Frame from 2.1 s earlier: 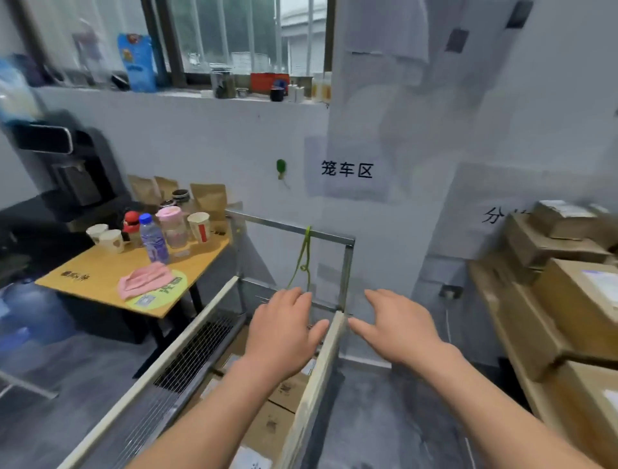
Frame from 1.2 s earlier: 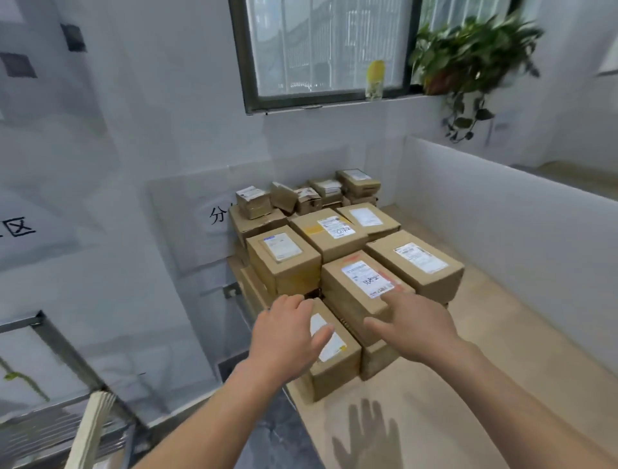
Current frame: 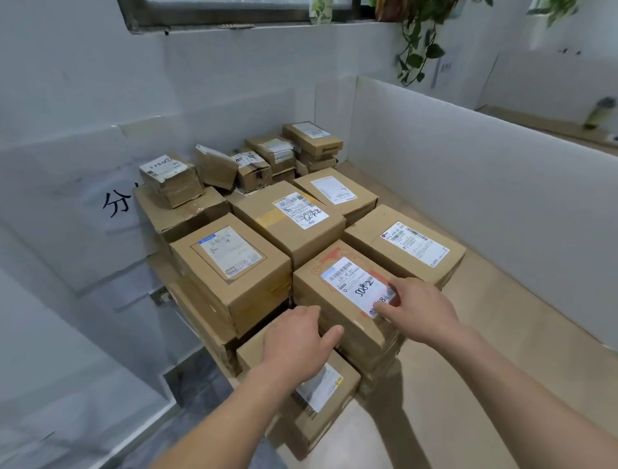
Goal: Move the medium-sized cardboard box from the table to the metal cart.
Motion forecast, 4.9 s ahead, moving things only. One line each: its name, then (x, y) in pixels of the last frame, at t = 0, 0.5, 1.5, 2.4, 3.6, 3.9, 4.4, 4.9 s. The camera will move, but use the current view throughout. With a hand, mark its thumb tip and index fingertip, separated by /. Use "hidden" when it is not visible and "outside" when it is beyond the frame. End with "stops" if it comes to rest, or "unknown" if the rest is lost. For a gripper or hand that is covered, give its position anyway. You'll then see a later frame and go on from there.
cardboard box with red print, marked 5082: (351, 295) (351, 320) (371, 439) outside hidden hidden hidden hidden
left hand: (340, 321)/(318, 312) (337, 322)/(319, 317) (332, 429)/(319, 417) outside unknown
right hand: (378, 300)/(393, 301) (375, 303)/(384, 324) (405, 414)/(393, 412) outside unknown

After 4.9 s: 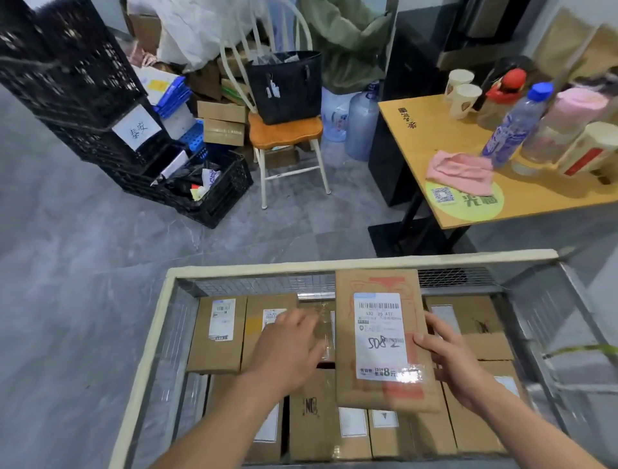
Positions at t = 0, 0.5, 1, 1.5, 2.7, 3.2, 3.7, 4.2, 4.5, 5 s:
cardboard box with red print, marked 5082: (383, 339) (343, 349) (325, 326) (325, 322) (392, 398) stops
left hand: (324, 334)/(319, 306) (307, 364)/(301, 343) (311, 364)/(305, 338) (313, 358)/(307, 334) outside/(609, 310) unknown
right hand: (414, 341)/(410, 311) (360, 346)/(363, 330) (342, 328)/(348, 315) (339, 326)/(340, 312) outside unknown

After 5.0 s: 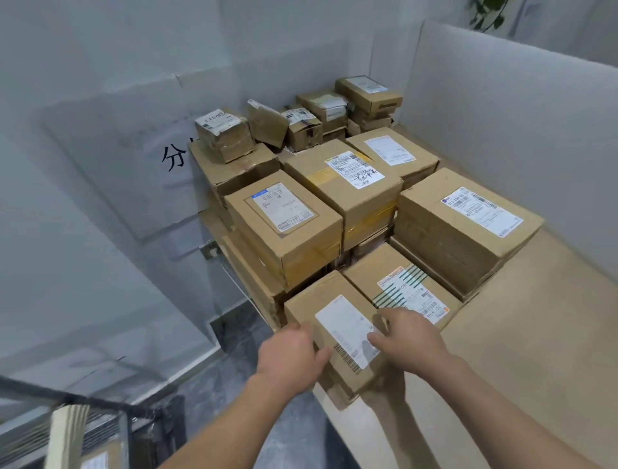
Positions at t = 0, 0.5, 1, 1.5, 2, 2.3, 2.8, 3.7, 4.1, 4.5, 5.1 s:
cardboard box with plain white label: (343, 334) (339, 340) (340, 370) (329, 401) (213, 465) outside outside outside outside outside outside
left hand: (332, 341)/(313, 335) (329, 346)/(312, 343) (325, 385)/(313, 369) (307, 439)/(296, 421) outside outside unknown
right hand: (371, 333)/(381, 331) (364, 336)/(375, 333) (363, 371)/(381, 367) (350, 407)/(352, 399) outside outside outside outside unknown

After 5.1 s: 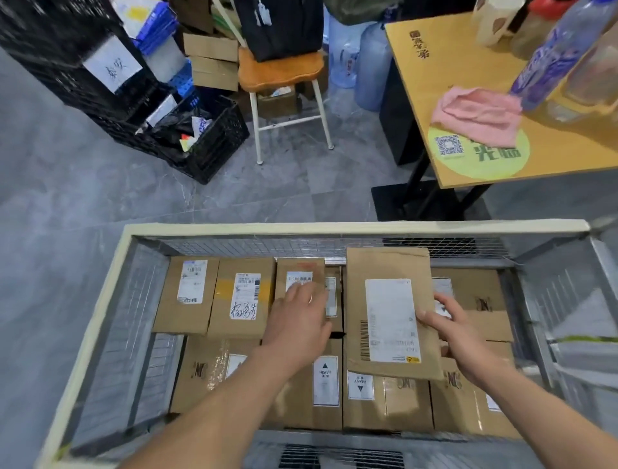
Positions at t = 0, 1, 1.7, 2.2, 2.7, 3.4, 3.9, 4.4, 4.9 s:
cardboard box with plain white label: (391, 313) (352, 299) (364, 312) stops
left hand: (328, 316)/(326, 285) (320, 345)/(321, 308) (356, 300)/(353, 274) (590, 330)/(550, 303) unknown
right hand: (413, 312)/(421, 294) (371, 301)/(365, 286) (400, 304)/(401, 296) outside unknown

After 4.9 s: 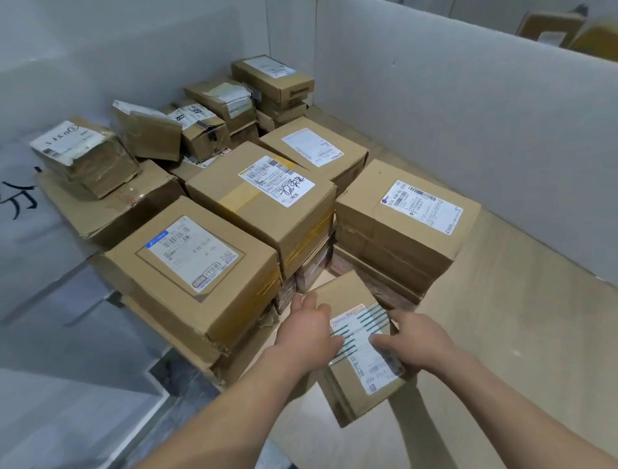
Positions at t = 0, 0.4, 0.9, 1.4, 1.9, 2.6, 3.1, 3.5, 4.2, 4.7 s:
cardboard box with green striped tape: (357, 343) (360, 376) (348, 404) (324, 468) outside hidden hidden hidden hidden hidden
left hand: (340, 335)/(327, 311) (342, 365)/(334, 326) (333, 406)/(318, 370) outside/(279, 461) outside unknown
right hand: (371, 336)/(378, 321) (367, 373)/(374, 347) (363, 401)/(368, 372) outside/(341, 453) outside outside unknown

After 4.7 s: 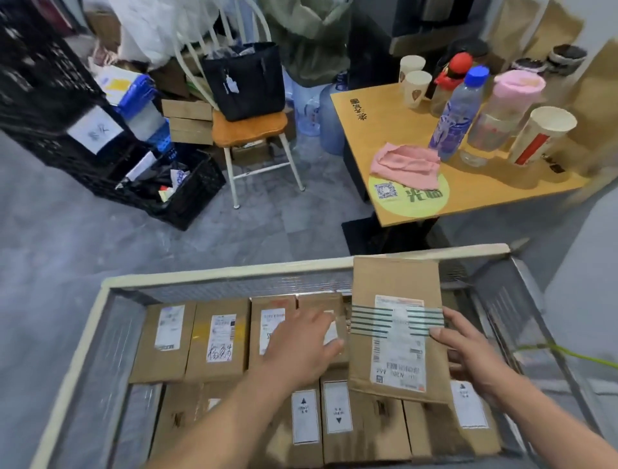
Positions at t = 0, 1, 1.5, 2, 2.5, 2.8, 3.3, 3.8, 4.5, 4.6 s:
cardboard box with green striped tape: (399, 329) (370, 331) (369, 327) (372, 337) (372, 337) hidden hidden hidden hidden hidden
left hand: (343, 334)/(334, 309) (355, 381)/(354, 346) (351, 363)/(347, 338) (360, 329)/(356, 308) (515, 379)/(487, 331) outside unknown
right hand: (429, 333)/(428, 307) (385, 330)/(378, 320) (379, 331)/(386, 315) (399, 331)/(403, 310) (582, 425)/(594, 409) outside unknown

